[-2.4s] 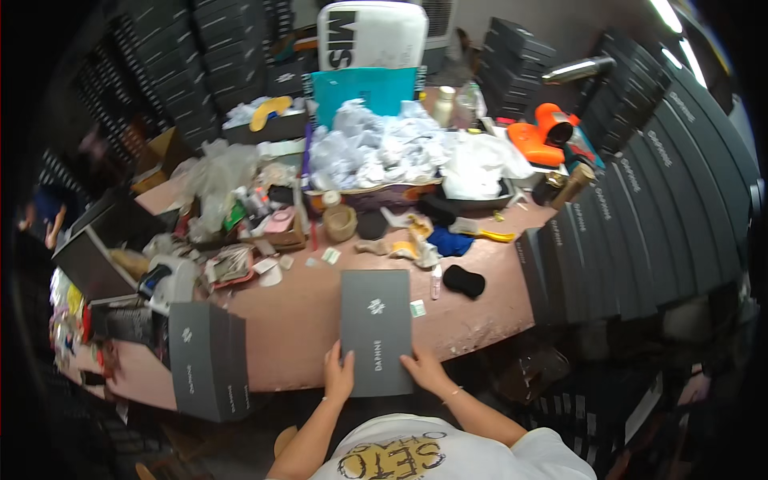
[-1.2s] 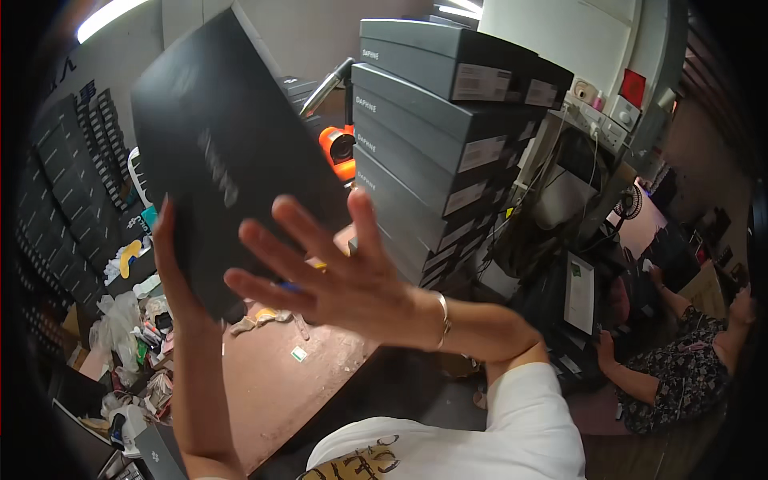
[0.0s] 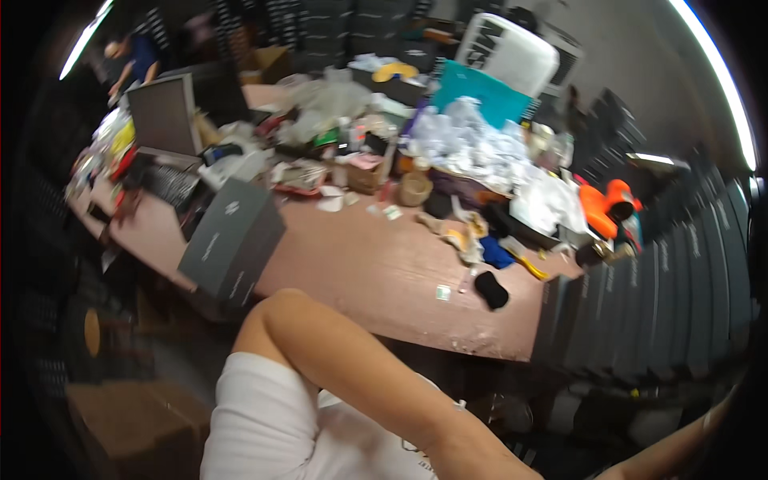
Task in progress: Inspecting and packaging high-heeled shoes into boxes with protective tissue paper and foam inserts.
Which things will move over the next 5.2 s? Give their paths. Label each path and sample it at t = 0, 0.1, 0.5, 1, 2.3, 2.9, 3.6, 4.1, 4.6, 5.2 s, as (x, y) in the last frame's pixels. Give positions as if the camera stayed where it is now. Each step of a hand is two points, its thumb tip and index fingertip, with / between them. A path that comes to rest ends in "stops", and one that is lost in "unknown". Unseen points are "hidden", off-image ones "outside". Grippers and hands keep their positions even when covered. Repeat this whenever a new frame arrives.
gray shoebox base: (250, 251) (250, 251) (250, 251) (315, 275) (400, 289) stops
gray shoebox lid: (223, 235) (223, 235) (223, 235) (312, 263) (322, 271) stops
white tissue shoe bag: hidden hidden hidden hidden (398, 291) (410, 304) (376, 309) (360, 293) (387, 290) (378, 278)
left hand: outside outside (305, 396)/(403, 360) (268, 300)/(254, 284) (381, 315)/(385, 304) (359, 294)/(377, 300) (335, 290)/(359, 296) (316, 269)/(331, 274) (364, 282)/(382, 279) (346, 288)/(353, 275)

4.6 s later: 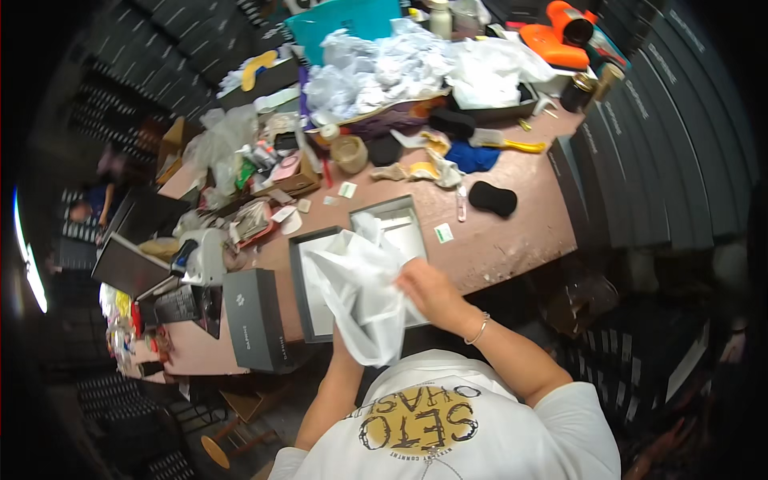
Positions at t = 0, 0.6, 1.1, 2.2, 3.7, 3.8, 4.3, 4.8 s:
black high-heeled shoe: hidden hidden (401, 306) (363, 316) (361, 327) (362, 329) (370, 317) (367, 322)
white tissue shoe bag: (364, 292) (342, 288) (323, 280) (298, 251) stops
crumpled paper shoe stuffing: hidden hidden hidden (386, 297) (407, 249) stops
left hand: (344, 291)/(364, 273) (330, 310)/(337, 285) (222, 245)/(235, 235) (379, 343)/(360, 311) (342, 290)/(348, 280) (342, 285)/(349, 275) (339, 279)/(351, 277) (334, 315)/(356, 304)
right hand: (398, 293)/(400, 287) (381, 342)/(376, 307) (409, 326)/(395, 292) (380, 302)/(375, 280) (372, 364)/(366, 341) (379, 358)/(369, 343) (345, 312)/(355, 303) (354, 330)/(355, 310)

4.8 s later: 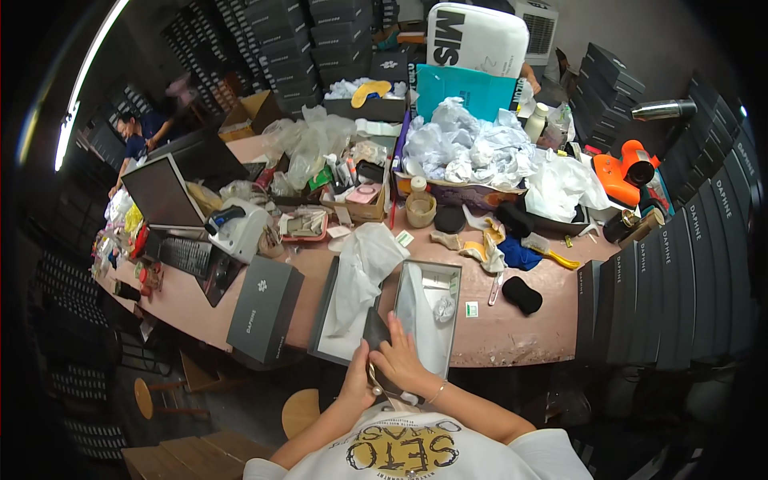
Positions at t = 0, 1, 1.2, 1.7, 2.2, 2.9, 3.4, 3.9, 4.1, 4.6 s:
black high-heeled shoe: (383, 356) (385, 355) (386, 361) (390, 349) (344, 327) (349, 344) (345, 349) (341, 356) (337, 350) (328, 330)
crumpled paper shoe stuffing: (444, 308) (398, 339) (396, 349) (399, 335) hidden hidden hidden hidden hidden hidden
left hand: (357, 338)/(379, 337) (396, 365)/(389, 345) (395, 371)/(391, 352) (393, 365)/(390, 345) (361, 325)/(390, 318) (348, 339)/(343, 317) (353, 351)/(389, 331) (365, 349)/(385, 362) (360, 342)/(385, 349) (363, 322)/(388, 329)
right hand: (371, 358)/(375, 342) (402, 345)/(399, 334) (403, 357)/(401, 346) (390, 336)/(399, 307) (397, 382)/(393, 359) (413, 347)/(403, 353) (410, 336)/(393, 339) (410, 346)/(401, 346) (402, 354)/(396, 347) (411, 349)/(430, 320)

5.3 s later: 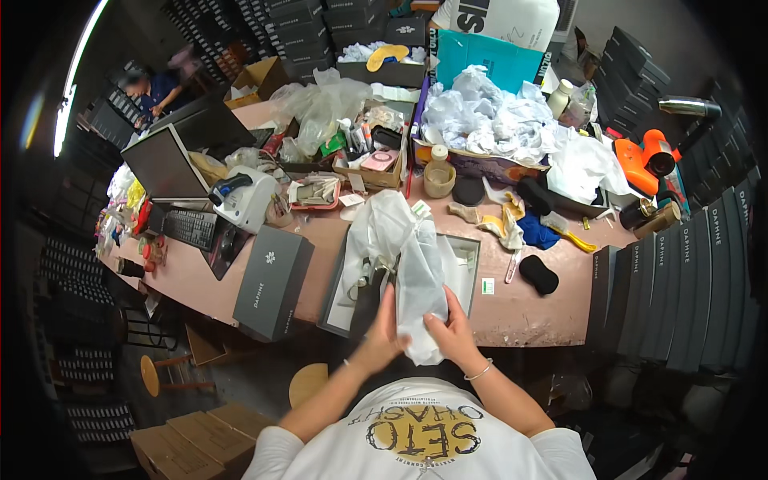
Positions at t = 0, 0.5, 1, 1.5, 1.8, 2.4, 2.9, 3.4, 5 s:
black high-heeled shoe: hidden hidden hidden (491, 309) (503, 281) (426, 323) (391, 330) (390, 316) (401, 323)
white tissue shoe bag: (421, 292) (411, 294) (389, 358) (410, 313) (440, 282) (457, 278) stops
crumpled paper shoe stuffing: hidden hidden hidden hidden (511, 284) (431, 323) (444, 267) (445, 281) (445, 281)
left hand: (414, 336)/(389, 287) (360, 305)/(378, 295) (338, 323)/(363, 338) (298, 262)/(323, 274) (406, 295)/(400, 294) (427, 342)/(438, 333) (390, 346)/(409, 336) (379, 321)/(404, 317) (384, 289)/(400, 285)
right hand: (428, 314)/(434, 290) (395, 322)/(389, 299) (427, 355)/(417, 334) (492, 325)/(484, 324) (532, 297)/(521, 299) (454, 295)/(466, 277) (442, 287)/(449, 288) (382, 324)/(385, 324) (388, 322)/(395, 313)

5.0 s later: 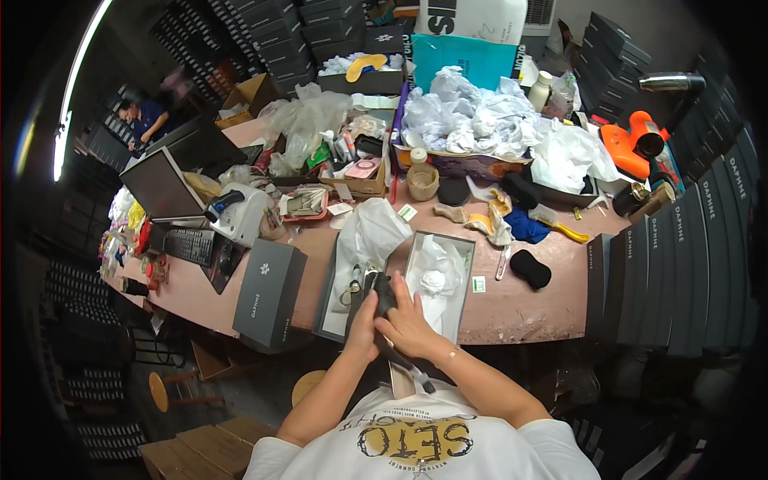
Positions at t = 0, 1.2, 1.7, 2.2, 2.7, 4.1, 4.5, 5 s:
black high-heeled shoe: (359, 300) (359, 300) (359, 300) (359, 300) hidden hidden (369, 298) (381, 319)
black high-heeled shoe: (390, 324) (394, 331) (412, 320) (384, 291) (363, 279) (368, 266) (460, 290) (449, 271)
crumpled paper shoe stuffing: (433, 282) (407, 303) (412, 311) hidden hidden hidden hidden hidden
black sponge: (530, 269) (530, 269) (530, 269) (521, 270) (385, 335) (410, 364) (452, 342) (406, 302)
left hand: (371, 292)/(388, 288) (398, 343)/(398, 323) (408, 343)/(404, 317) (371, 300)/(391, 313) (348, 286)/(370, 297) (367, 283)/(377, 279) (374, 294)/(358, 276) (366, 337)/(366, 318)
right hand: (376, 323)/(384, 315) (414, 313)/(413, 295) (411, 316)/(423, 272) (520, 283)/(527, 258) (393, 358)/(385, 336) (422, 367)/(413, 351) (446, 328)/(449, 308) (428, 320)/(409, 303)

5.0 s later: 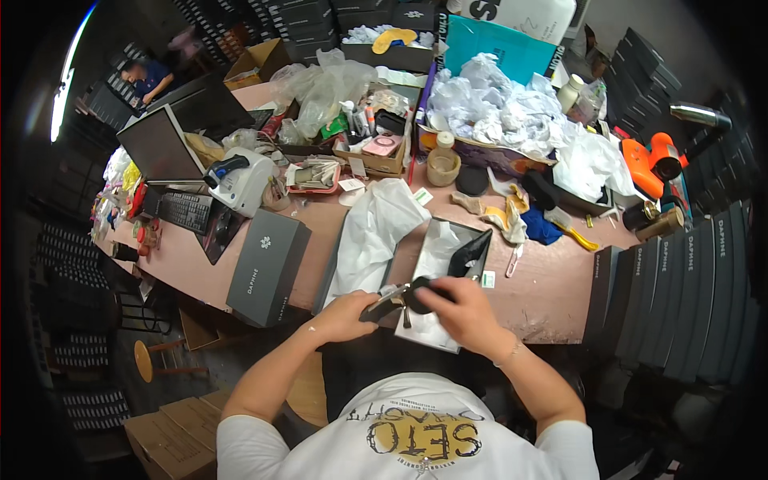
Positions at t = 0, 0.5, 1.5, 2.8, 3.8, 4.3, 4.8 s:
black high-heeled shoe: (386, 306) (381, 335) (394, 311) (503, 284) (429, 289) (371, 288) (528, 316)
white tissue shoe bag: (377, 228) (377, 228) (377, 228) (371, 249) (415, 274) (370, 283) (528, 317)
black sponge: (424, 295) (416, 315) (520, 260) (542, 260) stops
left hand: (373, 326)/(373, 306) (376, 359)/(385, 337) (380, 288)/(393, 282) (340, 237)/(332, 234) (451, 371)/(477, 346) (344, 298)/(346, 285) (449, 320)/(448, 277)
right hand: (443, 315)/(426, 297) (442, 333)/(420, 321) (516, 261)/(529, 241) (534, 308)/(514, 299) (432, 276)/(424, 258) (369, 327)/(365, 300) (517, 333)/(521, 312)

